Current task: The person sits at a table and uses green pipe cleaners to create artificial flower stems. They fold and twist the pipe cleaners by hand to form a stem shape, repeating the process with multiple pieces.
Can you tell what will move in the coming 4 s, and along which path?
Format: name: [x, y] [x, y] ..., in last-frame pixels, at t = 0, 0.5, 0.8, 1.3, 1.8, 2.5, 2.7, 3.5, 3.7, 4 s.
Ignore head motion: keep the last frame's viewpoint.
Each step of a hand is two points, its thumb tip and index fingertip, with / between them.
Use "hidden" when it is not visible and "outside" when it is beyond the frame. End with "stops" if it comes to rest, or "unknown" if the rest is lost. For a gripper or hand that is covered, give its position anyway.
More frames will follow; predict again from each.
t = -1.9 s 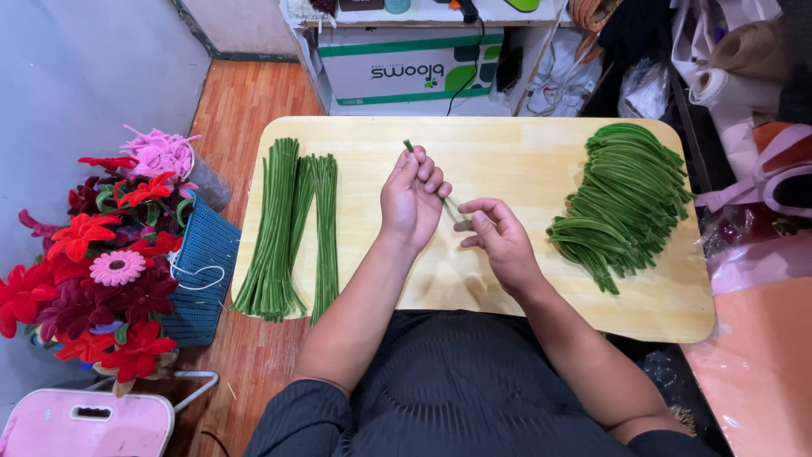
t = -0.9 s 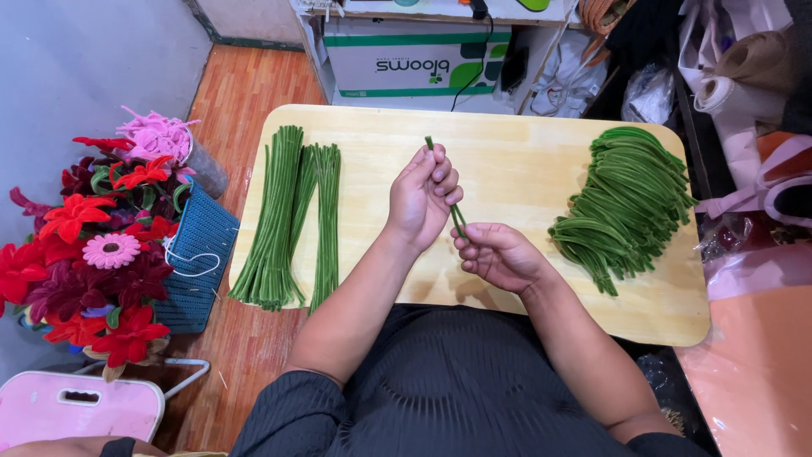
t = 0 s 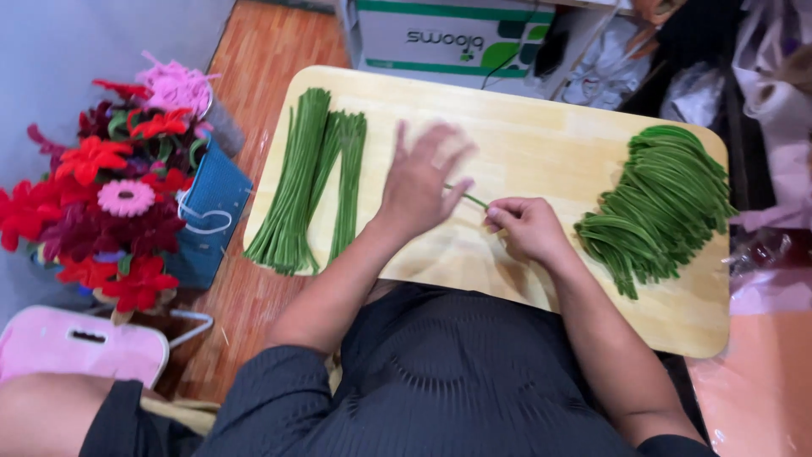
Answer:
green pipe cleaner: [472, 199] [341, 177] [326, 182] [338, 203] [326, 121] [282, 119] [318, 124] [466, 134] [468, 131] [478, 155]
green pipe cleaner: hidden hidden [352, 186] [351, 154] [348, 152] [404, 146] [427, 165] [535, 212] [534, 223] [533, 181]
left hand: [470, 182]/[472, 147] [332, 155]/[335, 149] [320, 172]/[329, 171] [339, 183]/[348, 186] [330, 110]/[337, 105] [275, 91]/[280, 94] [313, 104]/[310, 98] [481, 121]/[479, 115] [483, 129]/[481, 121] [492, 155]/[495, 149]
right hand: [489, 211]/[485, 211] [372, 160]/[370, 154] [340, 157]/[356, 167] [350, 124]/[353, 128] [347, 132]/[351, 135] [420, 126]/[419, 121] [435, 115]/[429, 109] [522, 166]/[508, 165] [516, 162]/[503, 161] [509, 146]/[519, 118]

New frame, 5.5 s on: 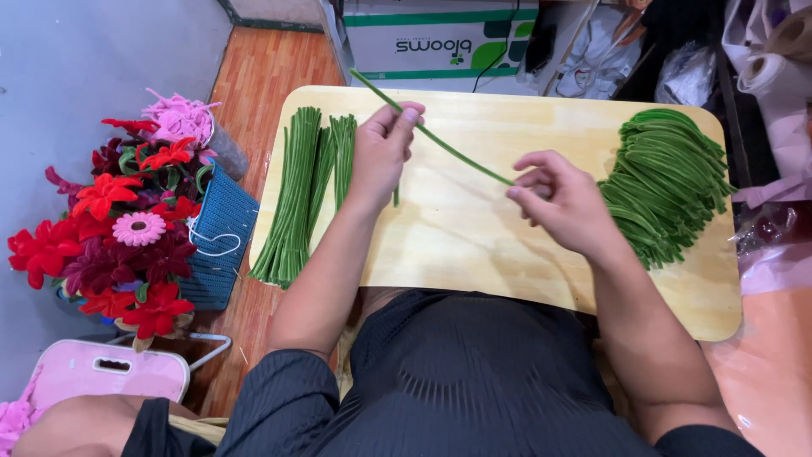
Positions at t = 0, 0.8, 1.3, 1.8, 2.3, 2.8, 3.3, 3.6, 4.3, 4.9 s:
green pipe cleaner: [398, 159] [492, 199] [493, 202] [491, 205] [482, 203] [467, 211] [460, 219] [457, 227] [444, 250] [435, 180]
green pipe cleaner: [459, 155] [513, 234] [518, 225] [552, 169] [553, 165] [547, 159] [538, 210] [539, 217] [538, 221] [524, 193]
left hand: [412, 113]/[423, 108] [518, 191]/[513, 205] [525, 195]/[521, 204] [518, 195]/[522, 199] [505, 193]/[502, 202] [489, 202]/[492, 207] [483, 220]/[482, 228] [481, 234]/[485, 234] [477, 221]/[489, 217] [476, 184]/[477, 178]
right hand: [516, 194]/[517, 167] [514, 144]/[510, 132] [532, 133]/[527, 122] [617, 109]/[604, 97] [633, 106]/[624, 112] [484, 205]/[473, 197] [503, 216]/[513, 222] [499, 229]/[504, 237] [503, 214]/[495, 219] [484, 180]/[478, 186]

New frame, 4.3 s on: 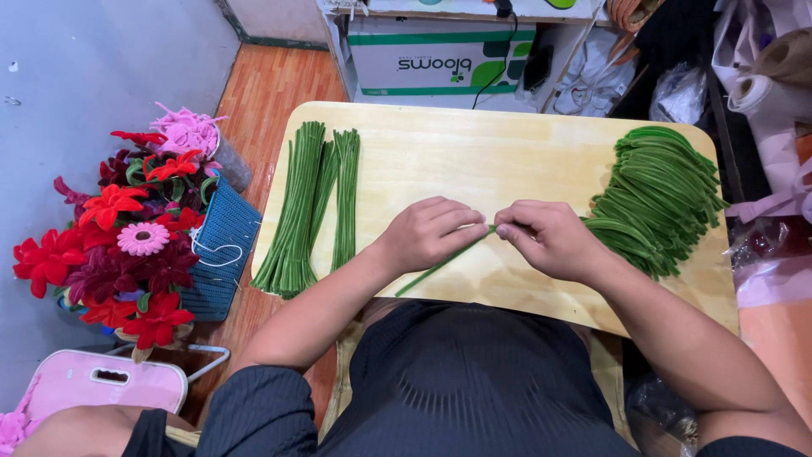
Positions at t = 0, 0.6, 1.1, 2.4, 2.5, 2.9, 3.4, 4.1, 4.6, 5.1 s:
green pipe cleaner: [444, 260] [436, 192] [455, 178] [467, 153] [480, 149] [485, 210] [458, 188] [462, 204] [476, 220] [474, 227]
green pipe cleaner: [535, 232] [522, 206] [524, 201] [528, 197] [523, 198] [513, 200] [504, 200] [496, 213] [494, 221] [498, 214]
left hand: [476, 232]/[487, 228] [475, 197]/[476, 190] [468, 185]/[467, 189] [467, 196]/[474, 198] [468, 188]/[474, 188] [468, 184]/[468, 187] [469, 181]/[475, 181] [458, 172]/[470, 169] [465, 191]/[464, 181] [461, 190]/[465, 187]
right hand: [501, 226]/[494, 231] [483, 192]/[478, 198] [487, 186]/[482, 188] [490, 194]/[485, 202] [484, 191]/[483, 190] [488, 186]/[486, 189] [482, 190]/[478, 189] [477, 193]/[475, 189] [475, 196]/[472, 195] [478, 204]/[480, 196]

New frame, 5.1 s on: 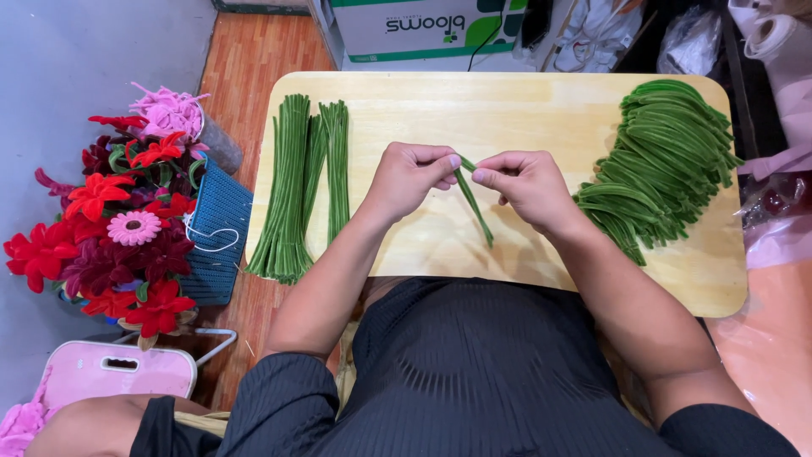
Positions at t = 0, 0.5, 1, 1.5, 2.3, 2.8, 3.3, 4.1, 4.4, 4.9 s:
green pipe cleaner: [471, 199] [482, 188] [491, 196] [480, 208] [485, 192] [492, 171] [463, 172] [455, 160] [479, 167] [471, 181]
green pipe cleaner: [495, 184] [487, 189] [494, 196] [483, 208] [487, 192] [494, 171] [466, 172] [457, 159] [481, 167] [473, 183]
left hand: [455, 161]/[459, 157] [456, 154]/[460, 150] [459, 178]/[463, 162] [452, 196]/[456, 186] [443, 172]/[446, 167] [449, 178]/[429, 124] [495, 251]/[511, 166] [481, 220]/[490, 138] [428, 165]/[427, 152] [449, 177]/[458, 163]
right hand: [473, 174]/[475, 166] [470, 181]/[469, 173] [485, 189]/[479, 192] [475, 210]/[466, 207] [503, 201]/[497, 198] [532, 190]/[525, 188] [508, 188]/[501, 188] [510, 175]/[515, 164] [529, 179]/[533, 170] [505, 190]/[509, 184]

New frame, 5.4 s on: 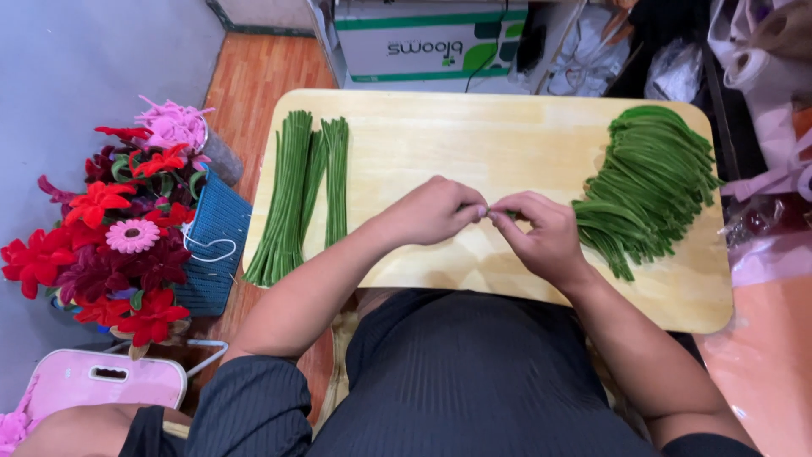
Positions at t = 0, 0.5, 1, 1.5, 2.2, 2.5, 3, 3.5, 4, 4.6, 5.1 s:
green pipe cleaner: [457, 209] [456, 199] [458, 205] [454, 195] [442, 191] [418, 179] [432, 191] [422, 211] [436, 226] [447, 220] [470, 159]
green pipe cleaner: [459, 209] [460, 199] [462, 205] [458, 195] [446, 191] [422, 178] [436, 190] [426, 211] [438, 226] [449, 221] [473, 160]
left hand: [482, 210]/[481, 219] [472, 200]/[468, 210] [473, 207]/[475, 214] [473, 196]/[479, 201] [467, 189]/[472, 191] [442, 163]/[439, 174] [458, 189]/[466, 193] [452, 208]/[436, 214] [458, 231]/[441, 239] [434, 193]/[455, 206] [492, 202]/[494, 204]
right hand: [494, 212]/[492, 210] [508, 204]/[506, 199] [513, 203]/[509, 204] [500, 187]/[495, 193] [482, 177]/[478, 183] [455, 180]/[454, 180] [476, 185]/[470, 187] [462, 204]/[468, 206] [471, 225]/[470, 223] [491, 219]/[481, 219] [485, 208]/[477, 222]

